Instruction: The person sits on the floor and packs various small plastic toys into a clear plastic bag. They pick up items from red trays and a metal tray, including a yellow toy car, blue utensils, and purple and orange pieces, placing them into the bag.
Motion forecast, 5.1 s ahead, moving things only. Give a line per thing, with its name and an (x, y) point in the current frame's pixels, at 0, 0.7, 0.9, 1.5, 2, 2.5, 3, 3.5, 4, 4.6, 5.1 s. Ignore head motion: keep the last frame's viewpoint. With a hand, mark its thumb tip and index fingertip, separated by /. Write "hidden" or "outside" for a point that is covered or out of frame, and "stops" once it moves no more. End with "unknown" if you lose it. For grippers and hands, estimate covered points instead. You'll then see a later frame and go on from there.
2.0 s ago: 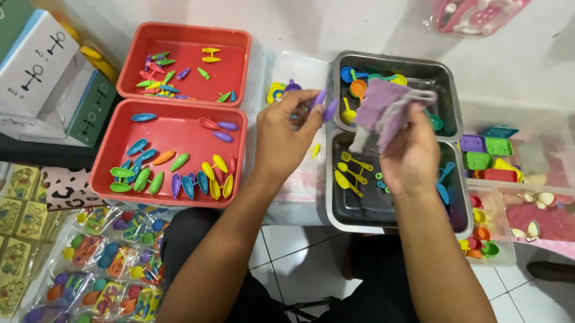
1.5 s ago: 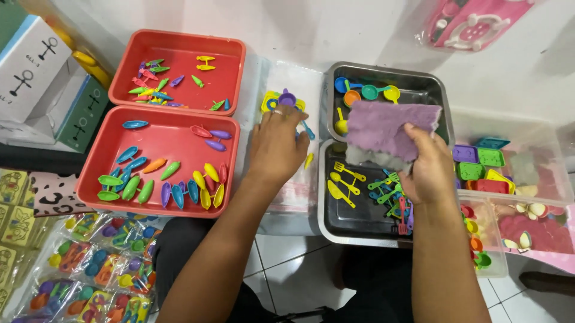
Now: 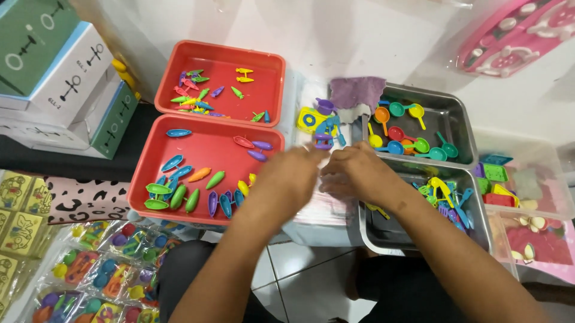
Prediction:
clear plastic bag: (322, 187) (330, 175) (328, 174) (236, 148) (333, 159) (381, 156) (385, 163) (365, 156) (370, 163) (339, 152) (328, 152)
left hand: (309, 171)/(319, 160) (311, 165)/(317, 167) (321, 164)/(324, 167) (228, 113)/(236, 110) (323, 132)/(343, 98) (370, 159)/(374, 152) (377, 156)/(381, 147) (352, 144)/(355, 134) (364, 157)/(364, 148) (317, 131)/(318, 125) (308, 129)/(312, 123)
right hand: (326, 192)/(328, 180) (342, 160)/(333, 159) (336, 164)/(329, 153) (334, 154)/(331, 137) (346, 203)/(341, 195) (387, 165)/(378, 156) (385, 179)/(383, 146) (360, 175)/(385, 127) (371, 167)/(381, 158) (381, 144)/(385, 128) (313, 126)/(319, 126)

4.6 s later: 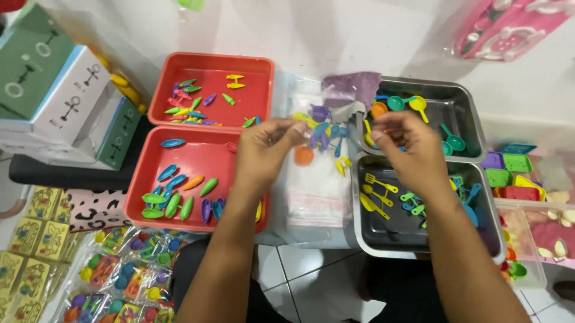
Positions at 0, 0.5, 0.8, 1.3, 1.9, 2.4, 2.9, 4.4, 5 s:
clear plastic bag: (325, 148) (312, 149) (302, 139) (305, 141) (340, 149) (371, 158) (376, 166) (367, 172) (380, 174)
yellow toy stove with blue burners: (308, 120) (308, 120) (308, 106) (327, 73) (442, 109) (408, 126) (382, 128) (377, 149) (395, 164)
left hand: (301, 127)/(303, 121) (290, 126)/(294, 120) (284, 123)/(290, 116) (286, 121)/(292, 114) (337, 144)/(338, 139) (363, 169)/(365, 159) (367, 168)/(372, 161) (365, 170)/(367, 164) (379, 185)/(378, 183)
right hand: (373, 136)/(377, 119) (307, 121)/(314, 120) (296, 124)/(309, 94) (341, 84)/(340, 83) (452, 133)/(452, 115) (426, 145)/(448, 120) (403, 149)/(415, 117) (397, 160)/(396, 136) (390, 188)/(405, 143)

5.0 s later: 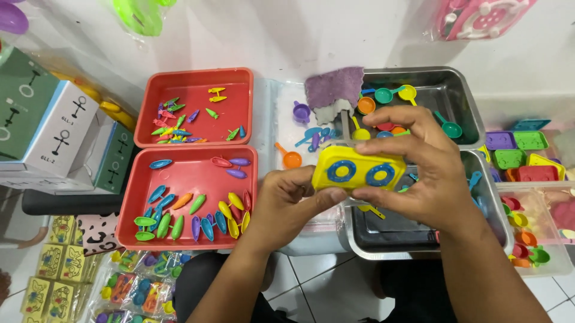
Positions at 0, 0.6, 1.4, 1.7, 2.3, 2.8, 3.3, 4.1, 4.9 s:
clear plastic bag: (341, 184) (343, 185) (342, 165) (403, 116) (336, 164) (341, 165) (341, 158) (337, 159) (332, 158)
yellow toy stove with blue burners: (358, 171) (352, 178) (342, 172) (389, 138) (334, 165) (341, 174) (333, 173) (319, 173) (316, 175)
left hand: (341, 196)/(341, 193) (340, 192)/(343, 194) (332, 189)/(339, 154) (337, 234)/(362, 200) (325, 185)/(324, 173) (332, 194)/(334, 175) (326, 175)/(332, 155) (316, 170)/(325, 158) (321, 169)/(324, 155)
right hand: (353, 197)/(360, 151) (353, 193)/(343, 165) (357, 181)/(352, 154) (418, 136)/(420, 112) (353, 157)/(352, 140) (361, 150)/(364, 140) (355, 157)/(361, 139) (344, 176)/(340, 162) (334, 182)/(334, 167)

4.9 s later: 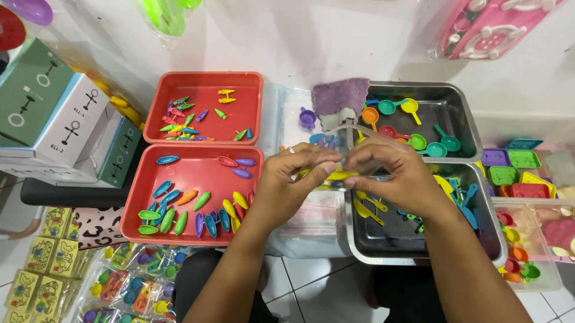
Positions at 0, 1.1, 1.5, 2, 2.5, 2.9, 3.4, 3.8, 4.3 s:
clear plastic bag: (346, 160) (366, 139) (369, 144) (358, 140) (351, 131) (355, 146) (344, 133) (346, 135) (322, 124)
yellow toy stove with blue burners: (329, 176) (344, 177) (345, 181) (347, 175) (340, 166) (334, 169) (334, 176) (333, 170) (322, 176)
left hand: (335, 169)/(339, 156) (343, 187)/(345, 169) (345, 187)/(349, 171) (342, 177)/(348, 163) (334, 167)/(342, 154) (336, 171)/(339, 159) (332, 158)/(335, 149) (336, 165)/(335, 159) (317, 150)/(316, 142)
right hand: (346, 184)/(346, 168) (364, 169)/(366, 161) (359, 169)/(367, 157) (365, 170)/(367, 160) (364, 169)/(366, 149) (367, 166)/(366, 160) (362, 162)/(359, 154) (347, 182)/(346, 169) (339, 192)/(338, 173)

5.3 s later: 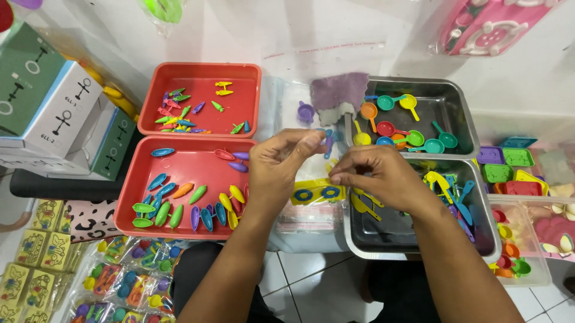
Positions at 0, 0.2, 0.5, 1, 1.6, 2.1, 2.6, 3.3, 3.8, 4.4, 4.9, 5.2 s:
clear plastic bag: (323, 126) (324, 126) (321, 131) (323, 123) (313, 166) (315, 175) (308, 170) (287, 169) (286, 168) (287, 163) (306, 153) (314, 165)
yellow toy stove with blue burners: (317, 192) (317, 190) (318, 198) (316, 187) (304, 231) (300, 219) (300, 215) (284, 213) (283, 214) (284, 212) (292, 203) (304, 203)
blue toy utensil set: (328, 135) (328, 135) (328, 135) (328, 135) (328, 135) (328, 135) (328, 135) hidden hidden (320, 108) (316, 144) (311, 142)
left hand: (319, 139)/(321, 136) (318, 138)/(321, 136) (319, 139)/(323, 133) (311, 135)/(317, 128) (305, 144)/(312, 137) (318, 158)/(323, 152) (298, 136)/(305, 129) (285, 134)/(293, 127) (285, 136)/(293, 126) (273, 125)/(281, 117) (299, 138)/(304, 129) (316, 141)/(329, 135)
right hand: (335, 181)/(334, 179) (336, 179)/(335, 176) (337, 183)/(331, 155) (333, 196)/(328, 173) (332, 232)/(315, 193) (344, 157)/(341, 148) (365, 129)/(361, 113) (312, 142)/(323, 132) (312, 139)/(311, 123) (348, 90)/(352, 67) (361, 138)/(368, 115) (332, 154)/(337, 128)

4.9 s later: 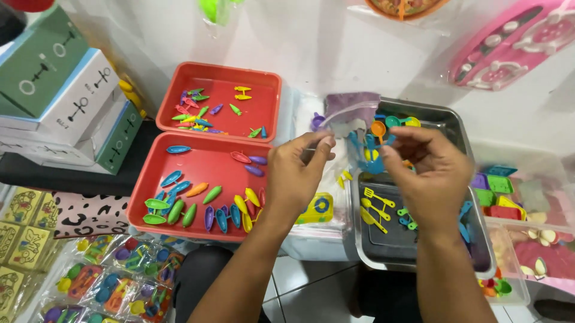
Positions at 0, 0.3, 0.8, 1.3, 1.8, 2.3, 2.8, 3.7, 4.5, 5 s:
clear plastic bag: (332, 161) (340, 173) (343, 173) (342, 175) (346, 167) (344, 177) (344, 179) (355, 182) (353, 183) (348, 181)
yellow toy stove with blue burners: (314, 208) (327, 209) (329, 207) (326, 208) (329, 208) (330, 208) (330, 208) (332, 212) stops
blue toy utensil set: (371, 151) (364, 149) (365, 166) (352, 174) (366, 171) (361, 171) (374, 170) (430, 146) (406, 148) (395, 149)
left hand: (328, 147)/(332, 139) (346, 151)/(355, 147) (349, 156)/(352, 145) (349, 163)/(352, 150) (357, 177)/(354, 148) (353, 175)/(354, 151) (356, 178)/(357, 154) (361, 178)/(365, 168) (360, 183)/(366, 170) (357, 178)/(364, 171)
right hand: (385, 153)/(395, 132) (357, 165)/(366, 141) (368, 161)/(380, 146) (359, 178)/(363, 163) (373, 168)/(378, 156) (363, 173)/(368, 159) (372, 165)/(379, 157) (446, 151)/(464, 138) (406, 154)/(424, 140) (399, 152)/(413, 132)

